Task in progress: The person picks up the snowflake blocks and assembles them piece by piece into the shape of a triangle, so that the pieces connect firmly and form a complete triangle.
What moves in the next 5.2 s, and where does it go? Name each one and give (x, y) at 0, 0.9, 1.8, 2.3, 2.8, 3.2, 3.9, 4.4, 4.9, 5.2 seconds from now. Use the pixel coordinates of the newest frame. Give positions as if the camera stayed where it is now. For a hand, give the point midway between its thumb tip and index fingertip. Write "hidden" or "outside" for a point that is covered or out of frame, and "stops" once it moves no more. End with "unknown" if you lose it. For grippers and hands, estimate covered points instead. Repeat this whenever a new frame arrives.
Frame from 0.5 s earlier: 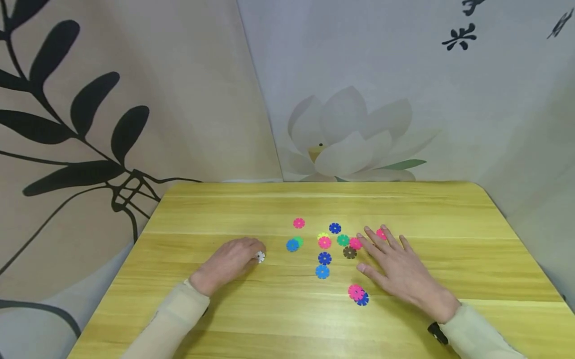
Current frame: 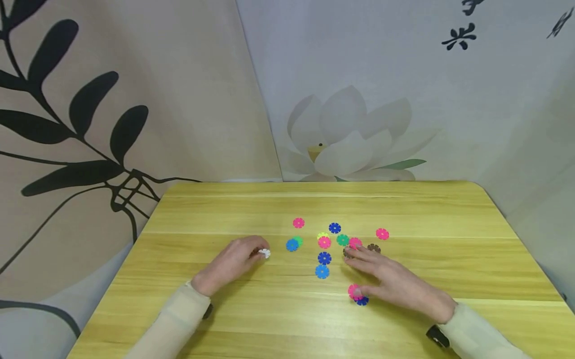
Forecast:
white snowflake block: (265, 253) (274, 252) (300, 248) (311, 250) (318, 247) (318, 245) (321, 249) (316, 241) (317, 247) (317, 250)
pink snowflake block: (355, 291) (357, 291) (342, 262) (337, 254) (333, 245) (332, 246) (330, 248) (329, 240) (326, 246) (328, 248)
left hand: (262, 255) (272, 254) (295, 249) (307, 249) (312, 243) (313, 243) (317, 247) (313, 242) (312, 248) (317, 251)
right hand: (343, 274) (348, 296) (332, 267) (327, 258) (327, 250) (328, 251) (327, 254) (328, 241) (327, 245) (327, 246)

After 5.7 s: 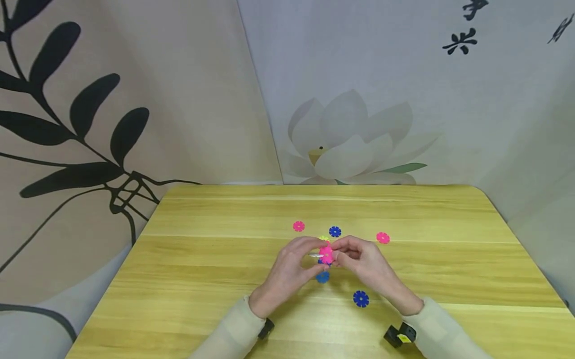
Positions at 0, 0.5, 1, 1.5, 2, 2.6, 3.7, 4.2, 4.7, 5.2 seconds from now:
brown snowflake block: hidden hidden (351, 256) (349, 256) (349, 256) (349, 257) (344, 252) (340, 253) stops
right hand: (325, 253) (333, 253) (349, 251) (343, 255) (341, 258) (342, 259) (339, 252) (336, 253) (333, 256) (333, 259)

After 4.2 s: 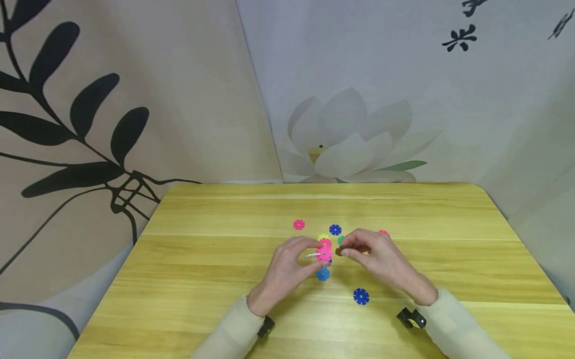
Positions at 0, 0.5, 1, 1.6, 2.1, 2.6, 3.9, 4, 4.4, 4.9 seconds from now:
white snowflake block: (313, 255) (314, 257) (314, 256) (311, 254) (311, 254) (308, 250) (298, 249) stops
pink snowflake block: (324, 254) (325, 256) (325, 257) (324, 258) (324, 258) (320, 251) (307, 250) (307, 251) (306, 250) (309, 247)
brown snowflake block: (340, 251) (338, 254) (337, 255) (334, 256) (335, 256) (333, 249) (320, 251) stops
right hand: (335, 251) (333, 255) (333, 258) (329, 258) (329, 258) (331, 249) (348, 243) stops

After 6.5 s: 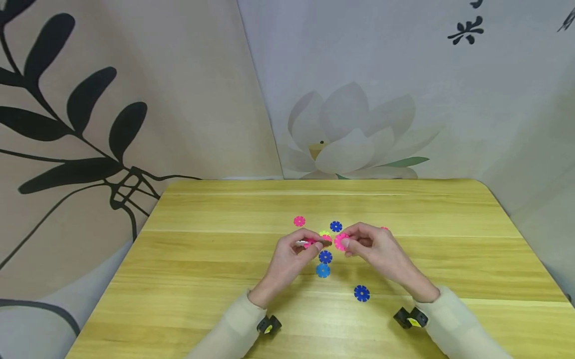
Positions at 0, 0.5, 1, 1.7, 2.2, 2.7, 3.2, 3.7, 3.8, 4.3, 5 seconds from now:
white snowflake block: (302, 243) (303, 244) (302, 245) (298, 243) (294, 245) (292, 244) (288, 244) (291, 244) stops
pink snowflake block: (310, 243) (311, 244) (310, 247) (306, 244) (302, 245) (300, 244) (296, 244) (300, 244) stops
brown snowflake block: (325, 243) (325, 242) (325, 244) (321, 242) (316, 242) (315, 242) (310, 242) (314, 242) stops
pink snowflake block: (341, 242) (339, 242) (335, 243) (331, 242) (327, 242) (325, 242) (323, 241) (325, 241) stops
brown snowflake block: hidden hidden hidden hidden hidden hidden (374, 248) (374, 249) (374, 248) (373, 249) (362, 246)
right hand: (336, 242) (332, 241) (331, 243) (328, 237) (338, 240) (355, 237) (369, 237) (366, 247) (366, 248) (367, 250) (357, 246)

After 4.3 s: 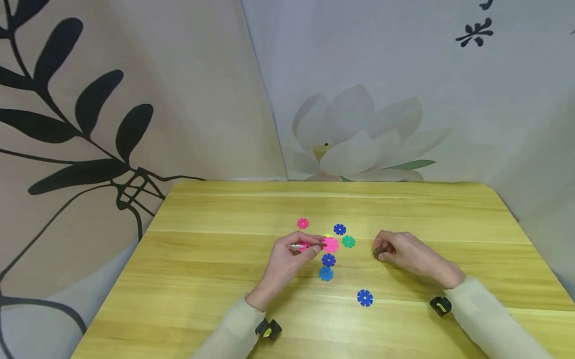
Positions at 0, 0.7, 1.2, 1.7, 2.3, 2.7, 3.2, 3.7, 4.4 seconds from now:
white snowflake block: (296, 246) (297, 246) (298, 247) (299, 248) (301, 249) (302, 250) (303, 250) (304, 250) (306, 254)
pink snowflake block: (304, 247) (305, 247) (306, 248) (306, 250) (308, 251) (311, 253) (312, 254) (312, 253) (318, 254)
brown snowflake block: (320, 245) (322, 245) (322, 246) (324, 248) (326, 250) (325, 252) (326, 252) (326, 251) (330, 255)
pink snowflake block: (331, 244) (332, 245) (333, 246) (335, 249) (337, 251) (337, 253) (338, 254) stops
brown snowflake block: (377, 252) (367, 249) (358, 249) (351, 249) (349, 251) (348, 253) (349, 254) (347, 253) (353, 253)
left hand: (315, 247) (316, 247) (316, 249) (318, 250) (320, 251) (323, 253) (324, 254) (325, 254) (310, 233)
right hand: (372, 254) (361, 249) (353, 248) (348, 246) (343, 249) (341, 251) (341, 253) (340, 253) (344, 250)

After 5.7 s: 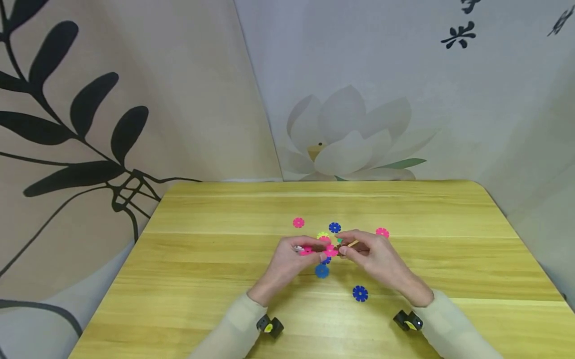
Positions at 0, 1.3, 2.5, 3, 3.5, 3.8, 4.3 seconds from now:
pink snowflake block: (383, 233) (383, 233) (384, 236) (382, 241) (375, 243) (370, 244) (362, 245)
right hand: (332, 245) (372, 229) (376, 236) (375, 240) (369, 241) (362, 244) (355, 246)

